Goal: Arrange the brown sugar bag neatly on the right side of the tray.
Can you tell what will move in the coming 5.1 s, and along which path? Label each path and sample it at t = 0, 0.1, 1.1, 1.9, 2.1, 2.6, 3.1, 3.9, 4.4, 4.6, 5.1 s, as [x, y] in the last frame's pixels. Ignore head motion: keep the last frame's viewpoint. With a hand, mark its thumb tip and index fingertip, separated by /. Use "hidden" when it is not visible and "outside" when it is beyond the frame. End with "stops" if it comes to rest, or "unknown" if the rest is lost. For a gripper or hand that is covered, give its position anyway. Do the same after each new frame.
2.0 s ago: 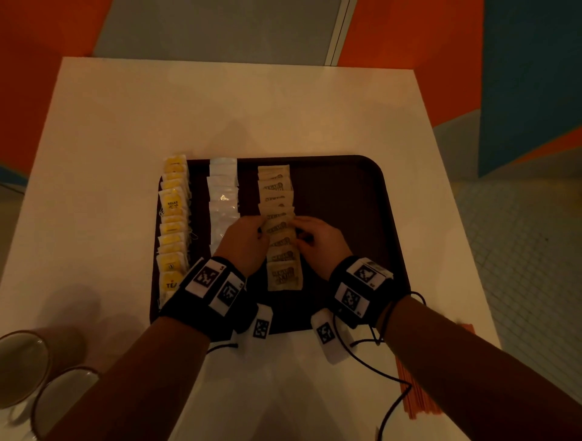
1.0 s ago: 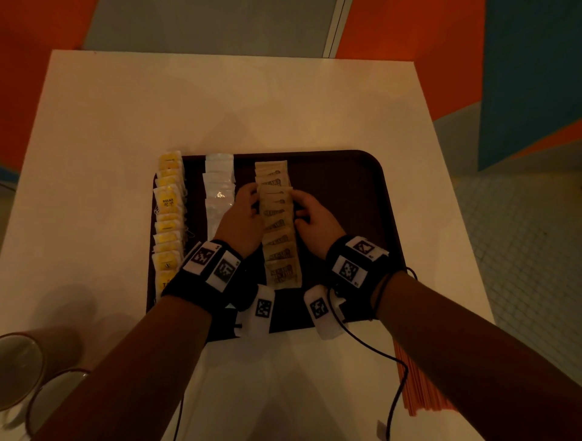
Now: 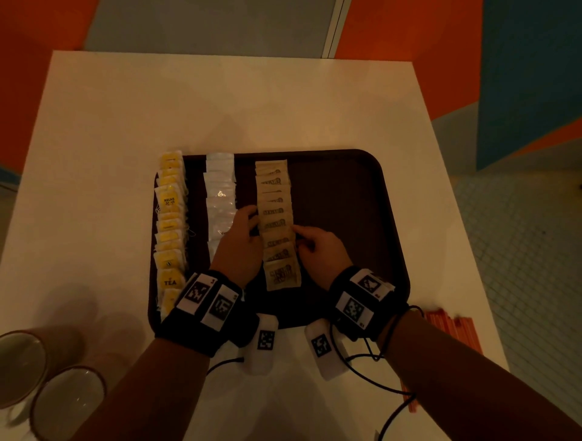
left hand: [263, 233]/[262, 207] [260, 234]/[258, 206] [266, 272]/[269, 236] [279, 268]/[285, 241] [280, 268]/[284, 242] [260, 237]/[270, 223] [256, 244]/[264, 226] [260, 253]/[256, 226] [263, 229]/[252, 200] [269, 229]/[261, 200] [259, 229]/[252, 202]
right hand: [300, 240]/[288, 223] [303, 239]/[290, 223] [313, 275]/[292, 266] [302, 279]/[290, 255] [300, 277]/[292, 262] [301, 255]/[292, 240] [302, 260]/[298, 242] [304, 275]/[294, 259] [304, 240]/[296, 212] [298, 237]/[288, 210] [306, 239]/[297, 213]

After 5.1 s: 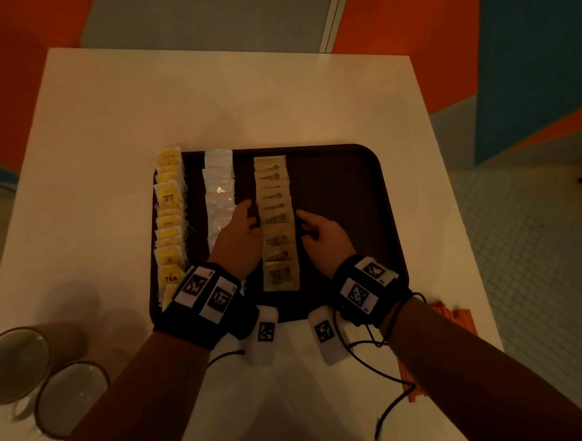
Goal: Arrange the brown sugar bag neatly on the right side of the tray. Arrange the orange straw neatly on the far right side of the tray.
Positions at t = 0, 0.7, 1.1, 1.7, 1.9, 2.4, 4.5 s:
left hand: [259, 224]/[251, 198] [261, 274]/[274, 254] [259, 277]/[269, 255] [270, 191]/[282, 189] [266, 197]/[284, 187] [261, 185]/[278, 176] unknown
right hand: [305, 234]/[296, 209] [308, 271]/[303, 257] [301, 279]/[299, 273] [294, 199]/[284, 181] [288, 201]/[280, 184] [291, 194]/[284, 175] unknown

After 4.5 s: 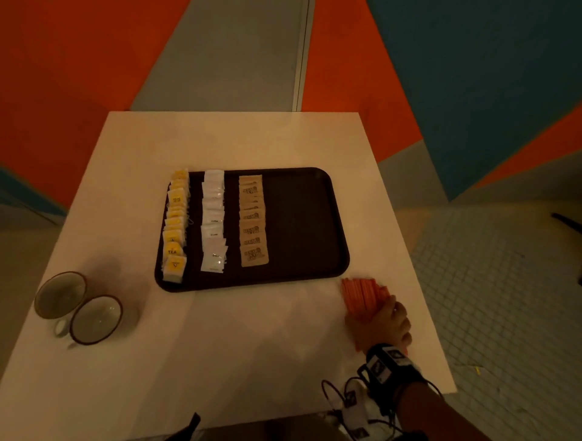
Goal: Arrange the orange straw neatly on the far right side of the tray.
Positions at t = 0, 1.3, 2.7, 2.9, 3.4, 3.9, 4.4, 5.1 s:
bundle of orange straws: hidden hidden hidden [235, 284] [234, 276] [234, 268] [283, 191] [295, 171]

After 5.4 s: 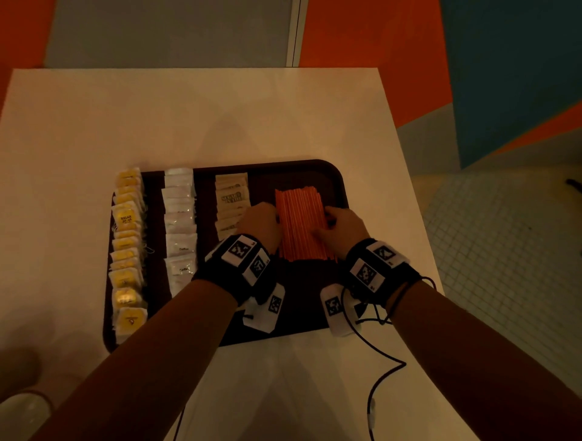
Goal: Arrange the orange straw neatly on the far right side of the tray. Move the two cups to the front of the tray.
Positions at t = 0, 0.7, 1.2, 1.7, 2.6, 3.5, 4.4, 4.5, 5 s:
bundle of orange straws: [303, 224] [301, 225] [299, 225] [300, 224] [300, 225] [306, 224] [299, 126] stops
dark brown tray: [235, 252] [235, 252] [235, 252] [235, 252] [235, 252] [235, 252] [241, 255] [244, 254] [247, 175]
left hand: [276, 219]/[277, 226] [270, 216]/[276, 223] [273, 210]/[278, 204] [273, 213]/[277, 205] [268, 221]/[274, 227] [258, 233]/[268, 225] [106, 317]/[113, 306] [112, 310]/[118, 299] [135, 216]/[130, 212]
right hand: [310, 225]/[316, 215] [325, 239]/[328, 228] [310, 269]/[318, 228] [313, 265]/[318, 241] [320, 217]/[310, 183] [354, 261]/[338, 261] [368, 287]/[367, 291] [370, 286]/[368, 291] [362, 211]/[365, 214]

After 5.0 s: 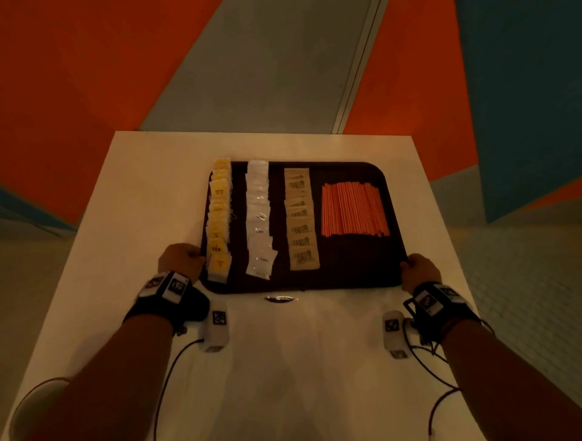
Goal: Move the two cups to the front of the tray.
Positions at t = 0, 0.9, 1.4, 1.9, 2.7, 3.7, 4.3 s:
dark brown tray: [301, 225] [297, 195] stops
white cup with brown rim: [35, 406] [35, 406] [35, 406] [35, 406] [94, 389] [126, 210] [141, 160]
white cup with brown rim: outside outside outside outside outside [156, 200] [174, 156]
left hand: [203, 257]/[196, 252] [204, 226]/[199, 222] [187, 211]/[183, 201] outside outside [103, 238]/[106, 241] [127, 178]/[127, 189]
right hand: [405, 264]/[407, 266] [392, 233]/[396, 235] [396, 268]/[398, 272] [285, 433]/[286, 437] outside [162, 221]/[176, 237] [179, 172]/[185, 182]

